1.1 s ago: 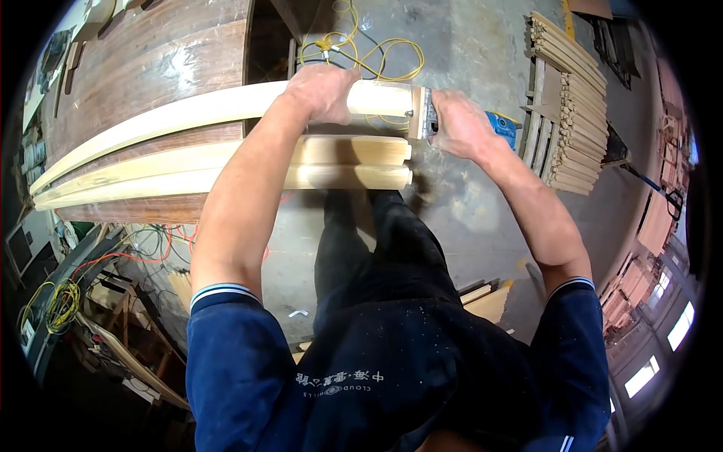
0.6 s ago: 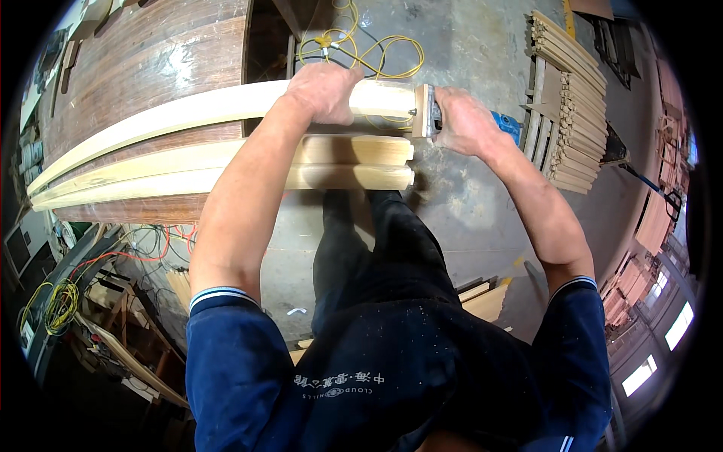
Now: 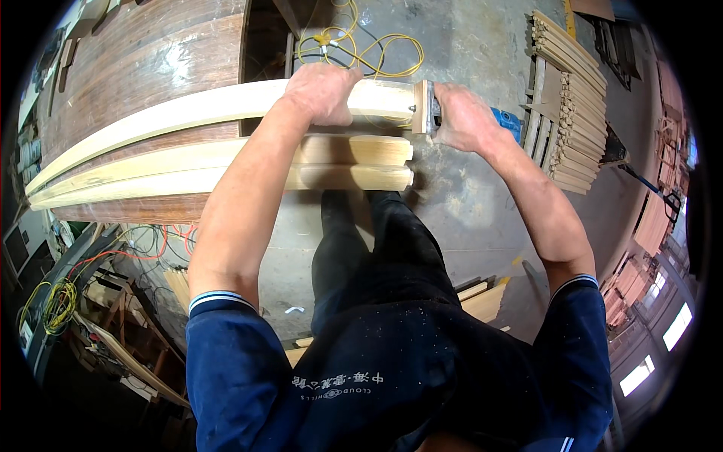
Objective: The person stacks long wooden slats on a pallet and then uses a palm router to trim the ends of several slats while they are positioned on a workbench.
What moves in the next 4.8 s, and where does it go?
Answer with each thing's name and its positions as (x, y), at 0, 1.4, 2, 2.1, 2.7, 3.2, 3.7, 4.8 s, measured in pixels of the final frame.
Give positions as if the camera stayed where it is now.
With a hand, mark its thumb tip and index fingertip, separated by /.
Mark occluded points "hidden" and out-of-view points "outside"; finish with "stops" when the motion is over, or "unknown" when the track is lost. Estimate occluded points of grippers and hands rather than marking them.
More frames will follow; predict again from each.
blue palm router with wooden base: (464, 115) (463, 105) (475, 97) (479, 109) (466, 136) (463, 126) (464, 122) (463, 105)
long pale wooden slat: (215, 104) (217, 107) (217, 97) (220, 84) stops
long pale wooden slat: (209, 154) (209, 154) (209, 154) (209, 154) (216, 123) (219, 126) stops
left hand: (338, 109)/(346, 83) (337, 107)/(344, 90) (336, 91)/(340, 72) (334, 81)/(338, 58) (379, 91)/(339, 103) (381, 93)/(337, 106) (381, 94)/(342, 105) (382, 104)/(345, 106)
right hand: (438, 124)/(438, 98) (437, 113)/(440, 90) (450, 105)/(448, 70) (456, 119)/(453, 84) (441, 147)/(444, 119) (439, 134)/(436, 109) (435, 133)/(436, 107) (435, 113)/(438, 88)

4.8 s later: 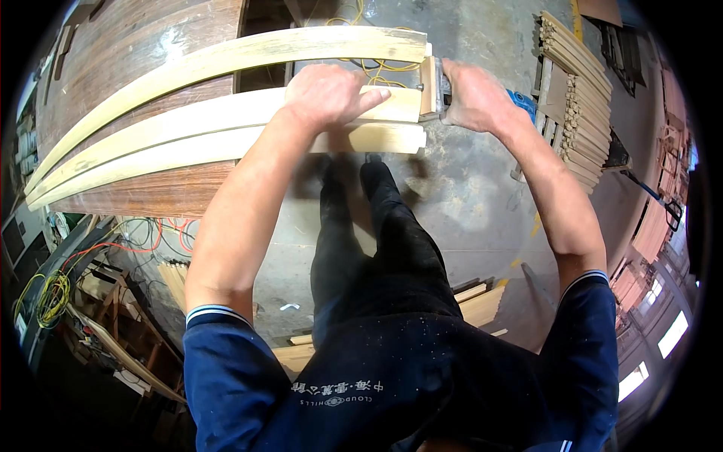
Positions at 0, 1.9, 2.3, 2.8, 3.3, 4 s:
blue palm router with wooden base: (474, 97) (472, 153) (472, 151) (473, 147) (473, 143) (471, 136)
left hand: (387, 92)/(347, 94) (351, 130)/(365, 115) (352, 130)/(365, 116) (353, 131)/(363, 122) (352, 131)/(362, 124) (354, 138)/(367, 124)
right hand: (444, 104)/(448, 79) (450, 157)/(448, 133) (449, 154)/(446, 130) (443, 153)/(447, 128) (445, 149)/(448, 122) (446, 142)/(450, 115)

